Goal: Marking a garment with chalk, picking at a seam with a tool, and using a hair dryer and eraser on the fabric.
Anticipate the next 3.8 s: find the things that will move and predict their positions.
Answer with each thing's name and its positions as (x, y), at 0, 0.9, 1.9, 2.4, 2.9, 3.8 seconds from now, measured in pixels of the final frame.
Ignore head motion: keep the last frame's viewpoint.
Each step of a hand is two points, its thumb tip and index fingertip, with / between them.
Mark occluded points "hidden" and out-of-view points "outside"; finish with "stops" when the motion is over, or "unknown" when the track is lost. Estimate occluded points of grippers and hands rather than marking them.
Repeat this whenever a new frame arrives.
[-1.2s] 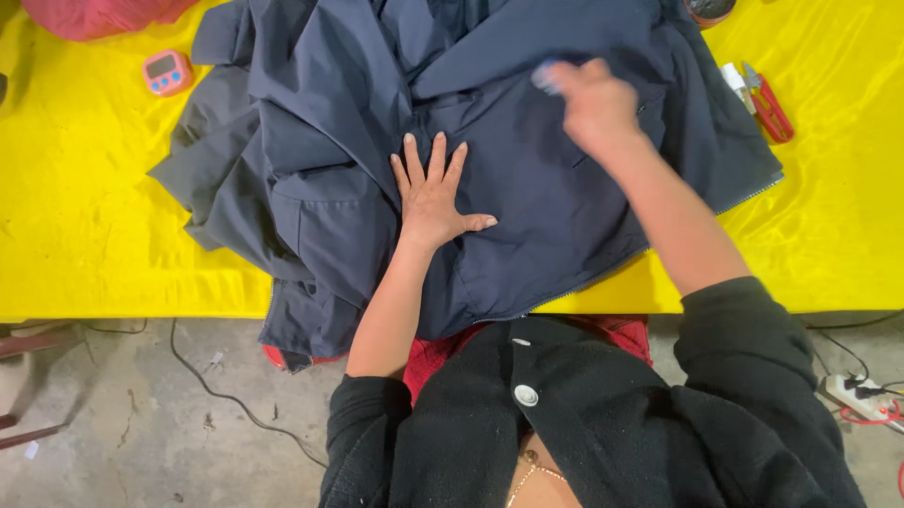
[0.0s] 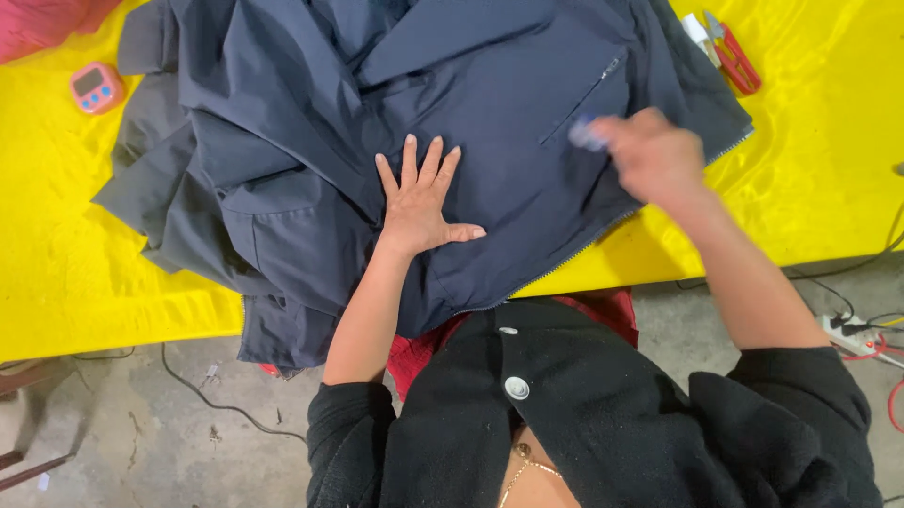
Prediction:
navy blue jacket: (417, 148) (433, 144) (432, 145) (432, 145) (437, 147) (433, 153)
blue-tipped eraser tool: (588, 134) (754, 111) (731, 13) (723, 101) (794, 41) (514, 200)
left hand: (483, 239)/(457, 152) (514, 263)/(508, 182) (512, 265)/(508, 183) (522, 278)/(520, 198) (541, 311)/(550, 245) (534, 305)/(544, 266)
right hand: (613, 152)/(595, 137) (752, 143)/(765, 103) (730, 42)/(741, 9) (726, 125)/(732, 92) (791, 65)/(807, 33) (556, 203)/(527, 195)

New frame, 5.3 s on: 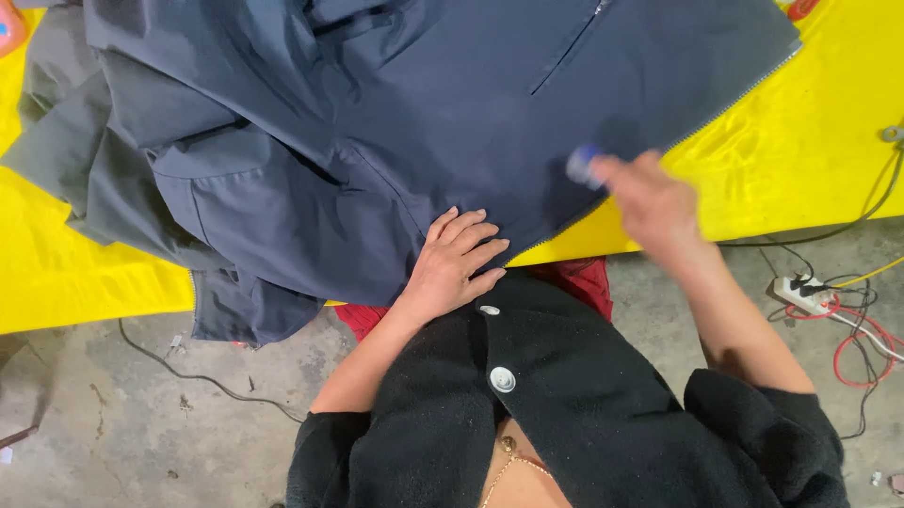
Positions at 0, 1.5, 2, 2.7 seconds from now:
blue-tipped eraser tool: (586, 165) (557, 91) (578, 32) (467, 77)
right hand: (620, 188)/(590, 173) (596, 106)/(569, 93) (606, 62)/(575, 37) (523, 89)/(474, 71)

